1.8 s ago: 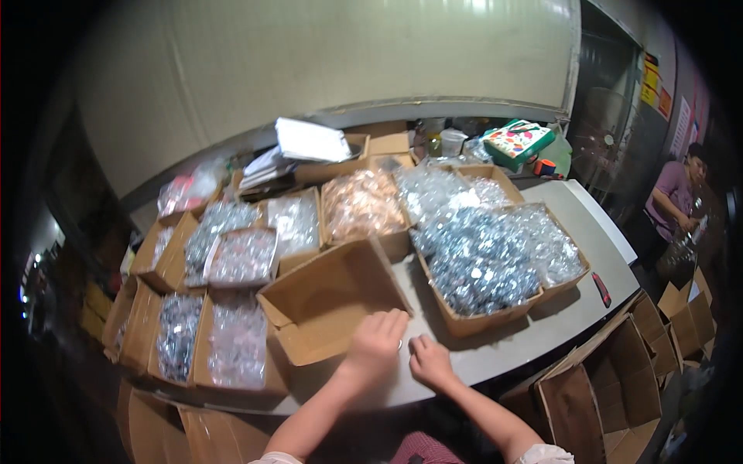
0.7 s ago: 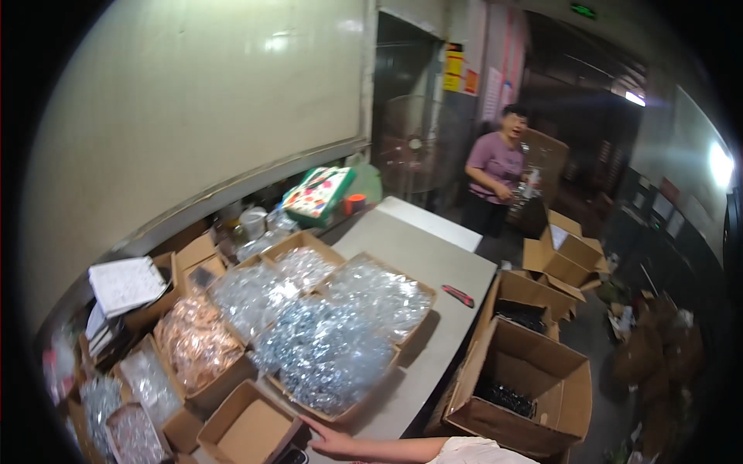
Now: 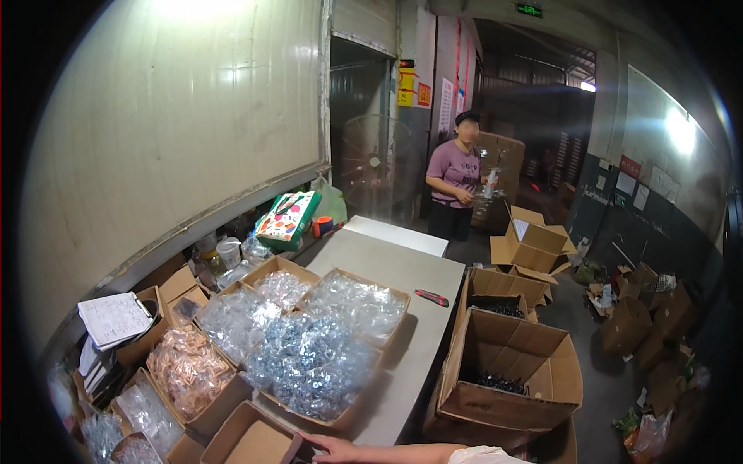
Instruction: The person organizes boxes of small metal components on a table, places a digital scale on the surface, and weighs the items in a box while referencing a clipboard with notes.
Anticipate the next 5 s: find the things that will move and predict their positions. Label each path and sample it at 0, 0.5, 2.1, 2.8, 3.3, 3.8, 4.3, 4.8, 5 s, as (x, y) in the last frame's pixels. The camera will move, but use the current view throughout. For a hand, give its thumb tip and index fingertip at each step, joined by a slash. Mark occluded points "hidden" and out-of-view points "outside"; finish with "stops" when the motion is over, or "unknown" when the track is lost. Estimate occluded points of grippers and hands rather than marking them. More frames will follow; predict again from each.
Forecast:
shallow empty cardboard tray: (253, 438) (253, 438) (253, 438) (241, 447) (234, 446) (243, 441) stops
right hand: (315, 459)/(299, 431) (314, 459)/(301, 428) (307, 449)/(302, 425) (297, 453)/(290, 422) (304, 441)/(290, 421) (317, 442)/(308, 422) outside/(304, 455) stops

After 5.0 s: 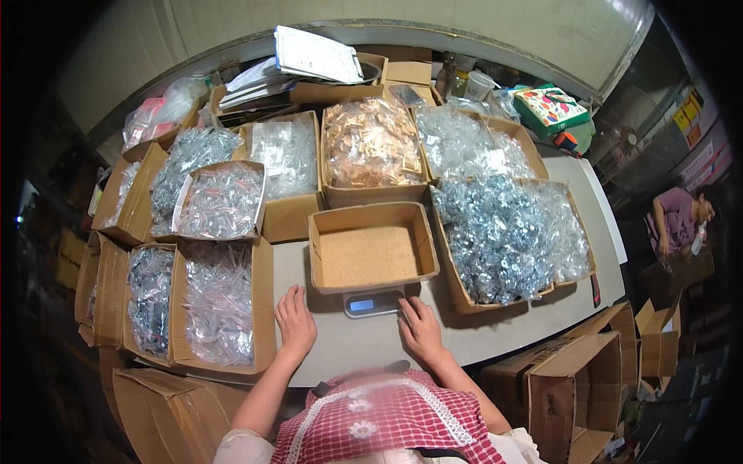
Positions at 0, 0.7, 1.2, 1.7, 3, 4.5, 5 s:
right hand: (403, 321)/(403, 301) (403, 320)/(403, 301) (401, 322)/(399, 303) (414, 324)/(417, 303) (401, 324)/(402, 303) (426, 297)/(430, 283) (416, 296)/(419, 295)

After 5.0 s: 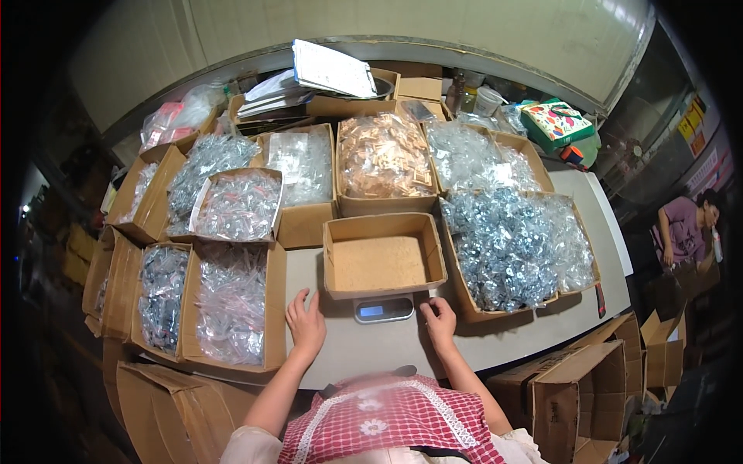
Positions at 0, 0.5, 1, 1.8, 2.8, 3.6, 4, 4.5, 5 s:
left hand: (316, 313)/(316, 294) (332, 305)/(328, 290) (326, 320)/(319, 301) (308, 368)/(301, 353) (377, 354)/(413, 348) (384, 348)/(404, 348) (386, 344)/(401, 350) (365, 343)/(396, 346) (371, 347)/(391, 353)
right hand: (423, 305)/(427, 304) (422, 301)/(436, 279) (415, 309)/(435, 288) (427, 363)/(424, 342) (413, 374)/(415, 355) (429, 352)/(426, 343) (431, 357)/(429, 343) (431, 372)/(436, 358) (386, 386)/(401, 359)

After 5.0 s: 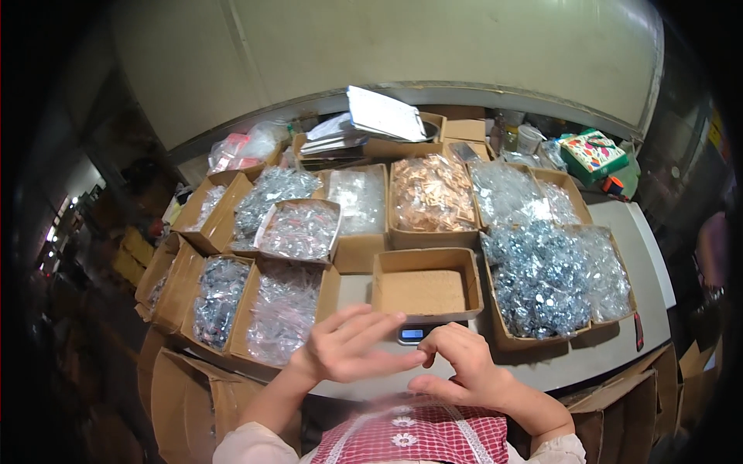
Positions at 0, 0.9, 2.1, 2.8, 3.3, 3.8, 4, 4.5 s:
blue clipboard with handwritten notes: (385, 115) (385, 115) (385, 115) (393, 114) (402, 119) (542, 264) (606, 318) (587, 381)
left hand: (402, 348)/(417, 352) (381, 446)/(379, 434) (326, 423)/(330, 413) (367, 388)/(363, 371) (368, 378)/(366, 362) (292, 218)/(298, 212) (271, 193)/(272, 186) (257, 168)/(258, 171)
right hand: (409, 381)/(426, 359) (378, 396)/(379, 397) (394, 350)/(392, 346) (380, 122)/(366, 126) (409, 147)/(406, 149) (610, 321)/(602, 305) (636, 406)/(644, 379) (614, 447)/(618, 420)

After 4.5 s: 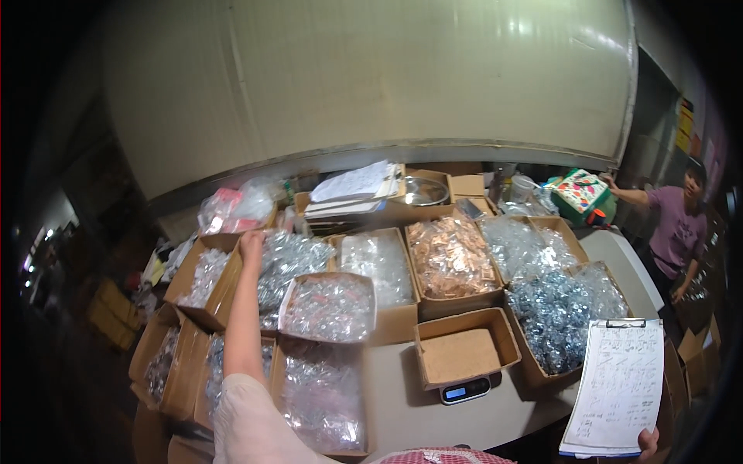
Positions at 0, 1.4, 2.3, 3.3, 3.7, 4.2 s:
blue clipboard with handwritten notes: (616, 389) (565, 363) (486, 381) (445, 395) (463, 396) (471, 393)
small clear bag of silver parts: (258, 235) (451, 355) stops
left hand: (259, 234)/(261, 236) (504, 342)/(502, 330) (441, 341)/(435, 326) (397, 358)/(394, 343) (430, 355)/(417, 335) (433, 360)/(422, 339)
right hand: (651, 424)/(647, 406) (574, 408)/(574, 394) (546, 373)/(543, 357) (517, 300)/(515, 296) (463, 347)/(489, 303) (467, 349)/(495, 310)

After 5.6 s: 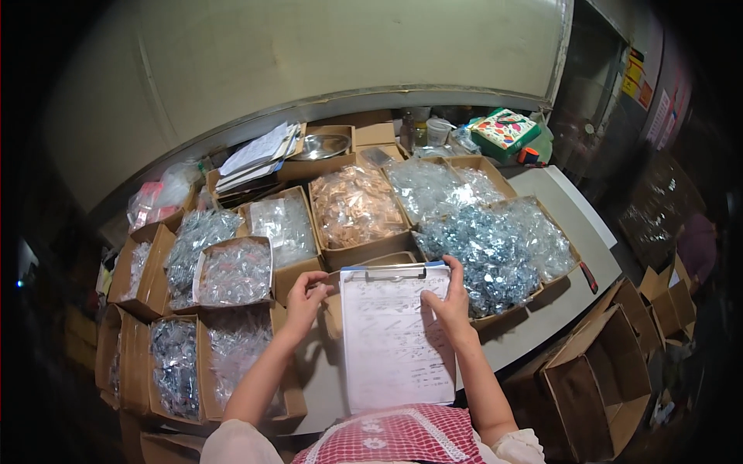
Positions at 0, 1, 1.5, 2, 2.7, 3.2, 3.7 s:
small clear zip bag of metal parts: hidden hidden (241, 315) (267, 309) (307, 306) (337, 302) (337, 302)
left hand: (323, 287)/(325, 276) (227, 340)/(227, 334) (246, 316)/(241, 315) (256, 316)/(258, 303) (340, 305)/(348, 300) (271, 328)/(276, 324) (168, 367)/(170, 360)
right hand: (426, 293)/(447, 259) (437, 297)/(453, 261) (433, 297)/(450, 261) (432, 299)/(448, 263) (448, 306)/(463, 270) (450, 309)/(461, 268) (443, 297)/(440, 262)

